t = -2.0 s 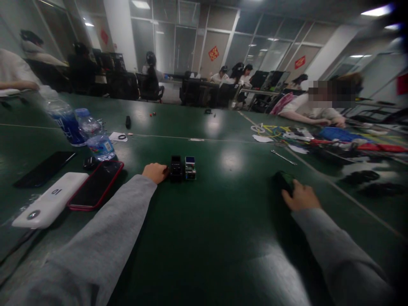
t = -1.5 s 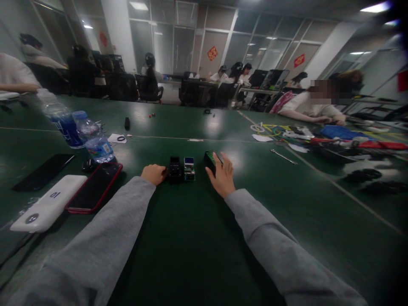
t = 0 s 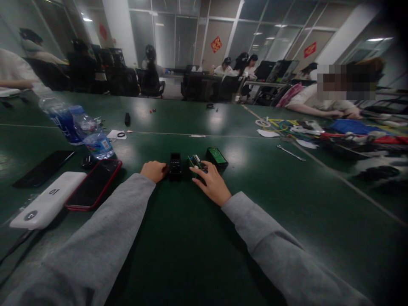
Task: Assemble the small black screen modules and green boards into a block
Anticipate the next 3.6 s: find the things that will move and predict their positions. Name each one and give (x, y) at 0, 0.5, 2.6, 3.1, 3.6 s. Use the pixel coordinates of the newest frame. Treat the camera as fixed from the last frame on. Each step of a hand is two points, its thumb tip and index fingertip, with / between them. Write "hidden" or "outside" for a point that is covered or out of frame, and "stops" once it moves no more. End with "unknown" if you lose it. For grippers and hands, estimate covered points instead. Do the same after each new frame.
right hand: (195, 180)/(192, 168) (204, 170)/(202, 164) unknown

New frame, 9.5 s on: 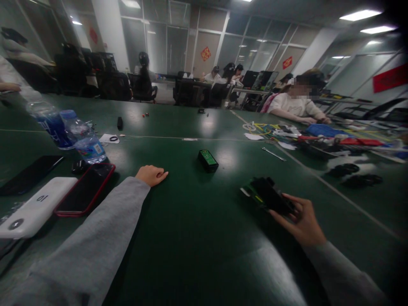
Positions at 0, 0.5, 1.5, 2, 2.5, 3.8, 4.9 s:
black plastic module case: (273, 196) (203, 182) (211, 169) (202, 174) (193, 179) (183, 182) (175, 175)
green circuit board with metal ports: (253, 196) (187, 184) (190, 181) (183, 177) (177, 174) hidden hidden
left hand: (168, 174)/(157, 179) (169, 174)/(158, 179) (177, 177)/(176, 164) (178, 173)/(178, 174) (176, 171)/(179, 167) unknown
right hand: (271, 212)/(285, 197) (207, 196)/(209, 177) (209, 183)/(220, 170) (205, 189)/(214, 173) (202, 193)/(205, 180) (190, 202)/(189, 180) (189, 181)/(190, 169)

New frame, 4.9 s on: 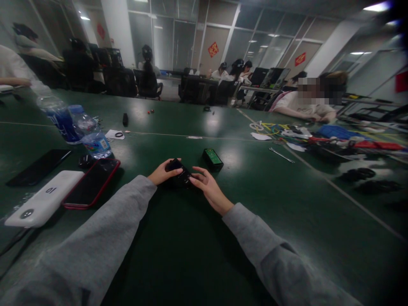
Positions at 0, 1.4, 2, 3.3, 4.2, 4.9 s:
left hand: (182, 170)/(181, 160) (184, 174)/(182, 170) (182, 175)/(179, 172) (182, 174)/(182, 167) stops
right hand: (193, 180)/(194, 168) (192, 174)/(194, 163) (187, 176)/(190, 166) (184, 178)/(188, 167) stops

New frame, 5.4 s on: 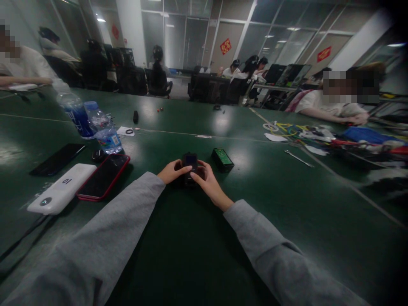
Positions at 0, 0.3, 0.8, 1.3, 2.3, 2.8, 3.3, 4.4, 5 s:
black plastic module case: (190, 167) (189, 168) (191, 165) (195, 163) (212, 158) (212, 159) (209, 159) (200, 159) (198, 154)
green circuit board with metal ports: hidden hidden hidden (183, 163) (197, 163) (195, 162) (188, 158) (184, 157) (184, 157)
left hand: (191, 168)/(187, 168) (189, 163)/(187, 167) (184, 158)/(186, 166) (182, 156)/(184, 162) (189, 172)/(193, 160) (189, 176)/(194, 161) (186, 169)/(183, 155) stops
right hand: (192, 174)/(198, 160) (182, 182)/(199, 157) (187, 174)/(199, 155) (191, 173)/(204, 153) (210, 162)/(223, 153) (209, 162)/(222, 154) (203, 165)/(216, 153) (203, 164)/(201, 159) (217, 162)/(230, 153)

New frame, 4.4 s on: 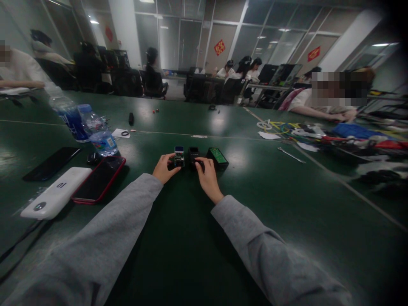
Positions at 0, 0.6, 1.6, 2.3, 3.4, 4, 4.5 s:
black case with green board inside: (218, 158) (216, 157) (193, 172) (195, 171) (192, 173) (192, 173) (202, 170)
left hand: (179, 168)/(176, 155) (179, 168)/(176, 156) (194, 174)/(184, 161) (195, 177)/(187, 158) (192, 173)/(188, 158) (191, 172)/(187, 160) (195, 180)/(195, 166)
right hand: (198, 163)/(196, 159) (212, 161)/(224, 152) (194, 182)/(201, 167) (200, 175)/(197, 166) (196, 178)/(196, 164) (195, 179)/(195, 164) (201, 177)/(208, 158)

